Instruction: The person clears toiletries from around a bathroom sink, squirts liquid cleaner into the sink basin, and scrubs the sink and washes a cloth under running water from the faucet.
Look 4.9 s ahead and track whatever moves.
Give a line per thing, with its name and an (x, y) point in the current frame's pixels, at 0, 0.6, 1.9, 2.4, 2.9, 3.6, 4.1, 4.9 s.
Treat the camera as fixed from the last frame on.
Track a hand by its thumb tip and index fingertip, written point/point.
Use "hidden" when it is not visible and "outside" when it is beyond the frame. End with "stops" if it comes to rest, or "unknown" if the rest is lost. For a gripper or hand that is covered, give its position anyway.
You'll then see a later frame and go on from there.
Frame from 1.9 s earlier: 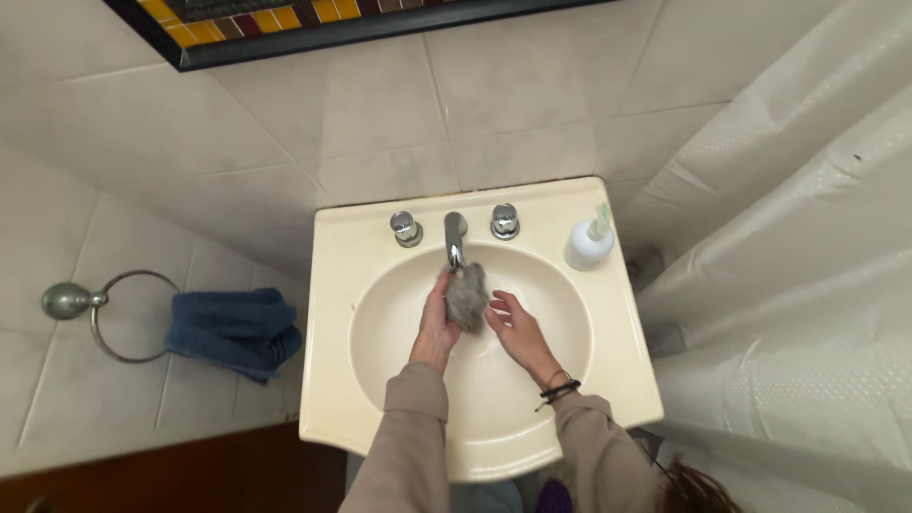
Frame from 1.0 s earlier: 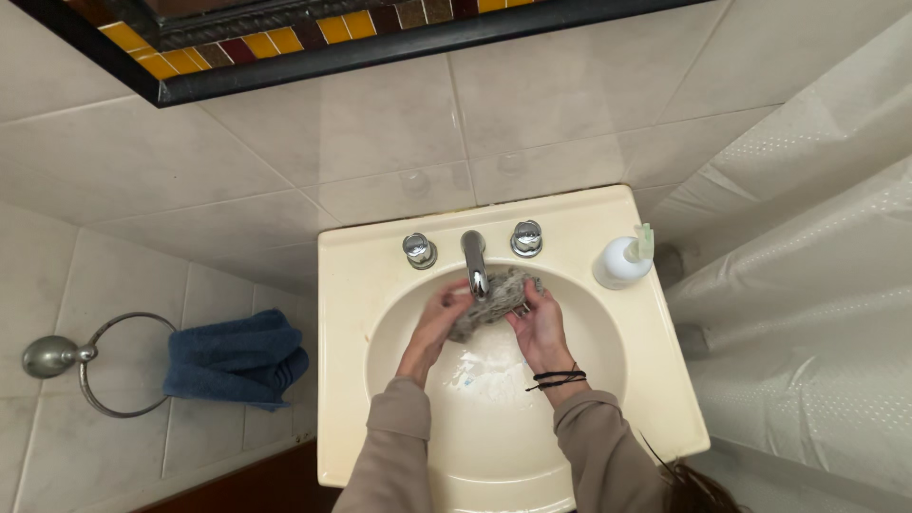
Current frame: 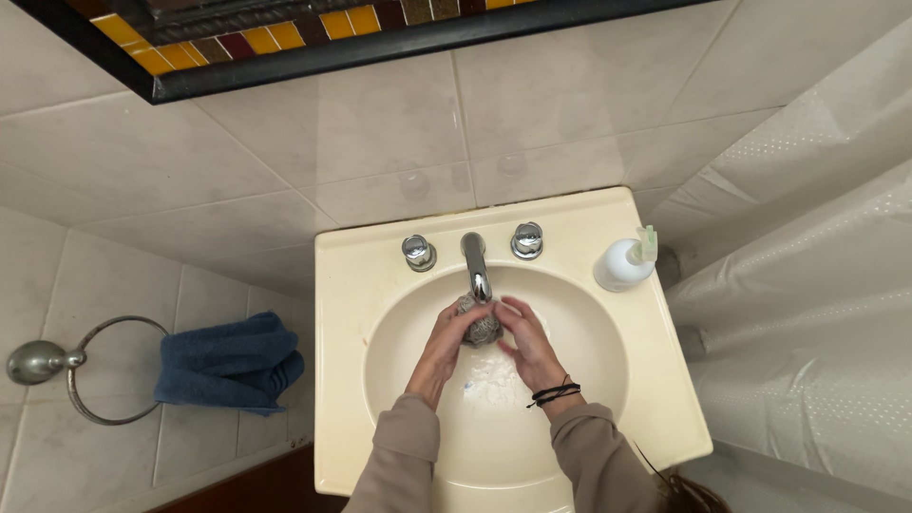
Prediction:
left hand: (486, 308)/(489, 302) (471, 293)/(484, 293) (460, 279)/(469, 282) (478, 314)/(468, 312) (473, 311)/(460, 293) (471, 307)/(470, 282) (473, 296)/(488, 308) (463, 311)/(467, 322)
right hand: (499, 306)/(495, 297) (487, 311)/(473, 306) (488, 315)/(494, 313) (512, 301)/(505, 298) (504, 312)/(507, 299) (488, 329)/(492, 306) (472, 329)/(472, 352) (485, 337)/(494, 351)

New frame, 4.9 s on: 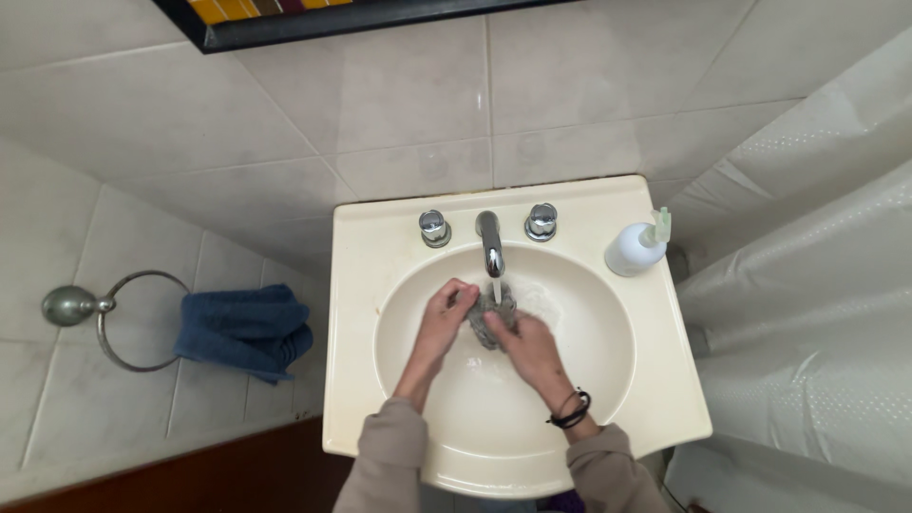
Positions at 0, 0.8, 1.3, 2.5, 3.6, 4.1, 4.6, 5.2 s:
grey cleaning cloth: (492, 319) (443, 309) (400, 227) (379, 398) (629, 376) (670, 353) (663, 311) (591, 199)
white soap pump bottle: (637, 247) (637, 247) (637, 247) (637, 247) (637, 247) (637, 247) (638, 218) (579, 173)
left hand: (471, 288)/(474, 299) (454, 313)/(451, 291) (417, 243)/(404, 212) (379, 413)/(380, 381) (671, 395)/(683, 353) (651, 291)/(609, 245) (650, 242)/(627, 191) (587, 201)/(559, 147)
right hand: (492, 313)/(499, 329) (461, 341)/(451, 330) (467, 323)/(453, 319) (513, 365)/(502, 362) (700, 370)/(695, 359) (647, 369)/(680, 342) (638, 324)/(658, 292) (569, 231)/(565, 205)

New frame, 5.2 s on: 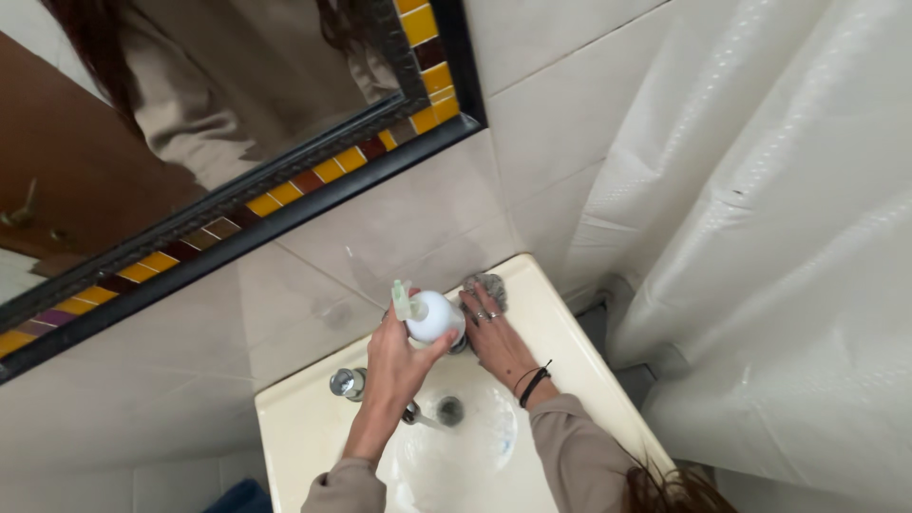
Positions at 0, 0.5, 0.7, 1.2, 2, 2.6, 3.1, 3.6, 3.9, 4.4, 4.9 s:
grey cleaning cloth: (484, 295) (520, 324) (535, 335) (597, 409) outside (528, 500) outside (532, 429) (481, 507) (516, 450) (393, 504)
white soap pump bottle: (429, 316) (450, 315) (483, 301) (517, 292) stops
left hand: (453, 331)/(413, 288) (473, 335)/(439, 294) (505, 316)/(471, 279) (531, 306)/(501, 271) (458, 391)/(441, 367) (349, 510)/(344, 486) outside/(393, 495) (382, 507)/(388, 491) (379, 499)/(387, 483) (359, 493)/(369, 477) (321, 497)/(334, 479)
right hand: (477, 333)/(464, 310) (531, 301)/(524, 283) (551, 320)/(553, 298) (621, 421)/(605, 398) outside outside/(518, 499) outside (541, 464)/(516, 429) outside (494, 464)/(483, 445) (388, 511)/(383, 475)

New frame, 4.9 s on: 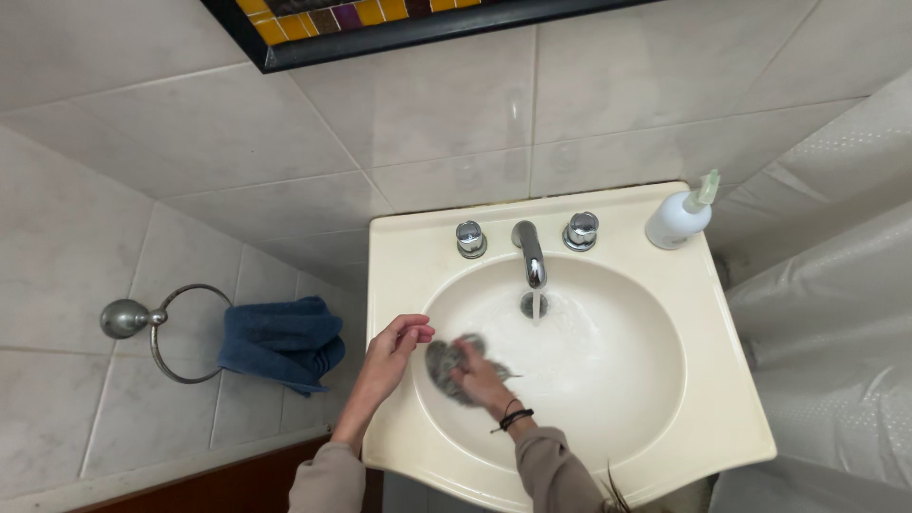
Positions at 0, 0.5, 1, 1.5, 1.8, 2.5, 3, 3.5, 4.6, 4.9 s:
grey cleaning cloth: (456, 369) (561, 427) (575, 317) (539, 388) (554, 321) (538, 319) (538, 303) (545, 309) (540, 322) (532, 319)
left hand: (416, 329)/(428, 320) (442, 335)/(453, 327) (456, 334)/(467, 328) (506, 328)/(513, 323) (550, 326)/(538, 304) (534, 319)/(528, 280) (520, 288)/(517, 277) (546, 332)/(531, 292) (512, 323)/(528, 305) (536, 299)/(529, 290)
right hand: (451, 372)/(452, 343) (551, 438)/(553, 419) (576, 349)/(553, 319) (532, 375)/(514, 376) (574, 299)/(572, 287) (561, 286)/(567, 288) (564, 289)/(571, 299) (580, 285)/(571, 284) (558, 295)/(549, 295) (538, 319)/(528, 295)

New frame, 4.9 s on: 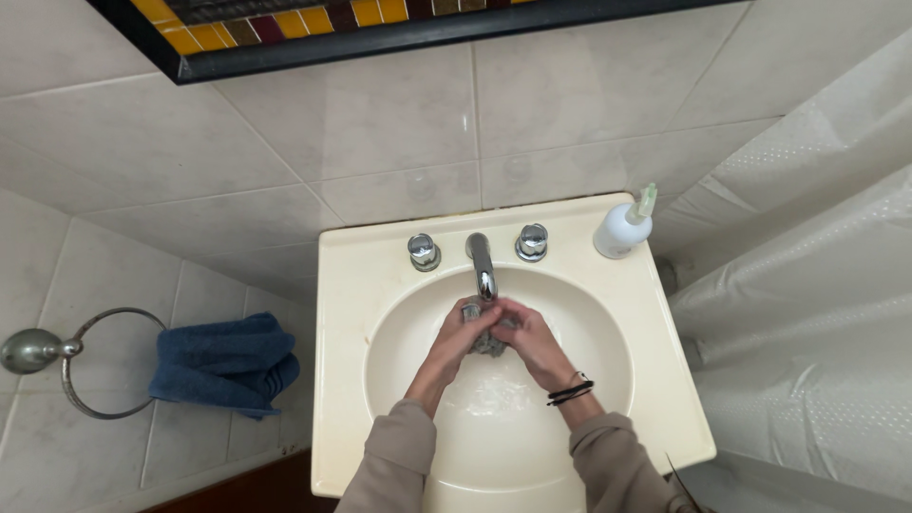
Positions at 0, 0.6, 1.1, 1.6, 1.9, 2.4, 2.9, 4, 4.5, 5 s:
grey cleaning cloth: (486, 331) (505, 364) (511, 368) (516, 379) (511, 375) (501, 340) (497, 345) (470, 287) (467, 291) (459, 302)
left hand: (490, 309)/(484, 301) (502, 321)/(510, 336) (503, 311)/(511, 339) (494, 310)/(502, 340) (483, 313)/(490, 342) (467, 305)/(486, 314) (493, 305)/(493, 319) (457, 231)/(456, 217) (457, 306)/(454, 262) (405, 326)/(433, 292)
right hand: (491, 330)/(481, 306) (526, 325)/(489, 337) (502, 353)/(511, 389) (505, 362)/(512, 391) (503, 365)/(510, 387) (504, 347)/(514, 345) (512, 329)/(520, 329) (527, 328)/(522, 325) (513, 340)/(507, 338) (490, 345)/(488, 348)

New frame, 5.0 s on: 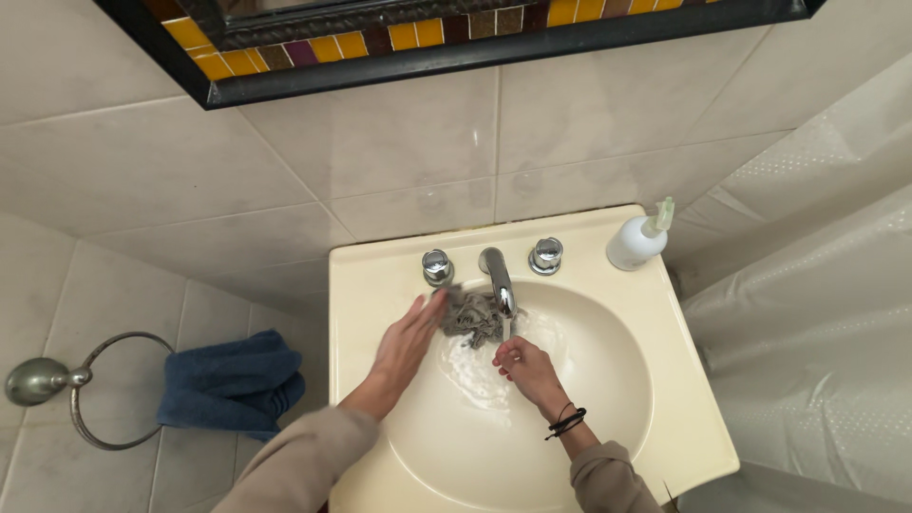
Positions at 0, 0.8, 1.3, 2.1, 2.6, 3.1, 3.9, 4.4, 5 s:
grey cleaning cloth: (472, 313) (453, 319) (467, 332) (487, 419) (574, 353) (538, 440) (517, 351) (507, 333) (514, 332)
left hand: (418, 340)/(445, 304) (420, 329)/(422, 285) (449, 360)/(466, 326) (513, 457)/(510, 452) (605, 383)/(578, 350) (540, 471)/(534, 442) (499, 340)/(508, 329) (482, 308)/(479, 314) (508, 319)/(504, 308)
right hand: (503, 356)/(501, 359) (493, 365)/(491, 367) (516, 365)/(514, 368) (561, 386)/(559, 390) (642, 383)/(636, 382) (590, 390)/(587, 394) (545, 342)/(548, 328) (534, 314)/(527, 314) (533, 314)/(511, 309)

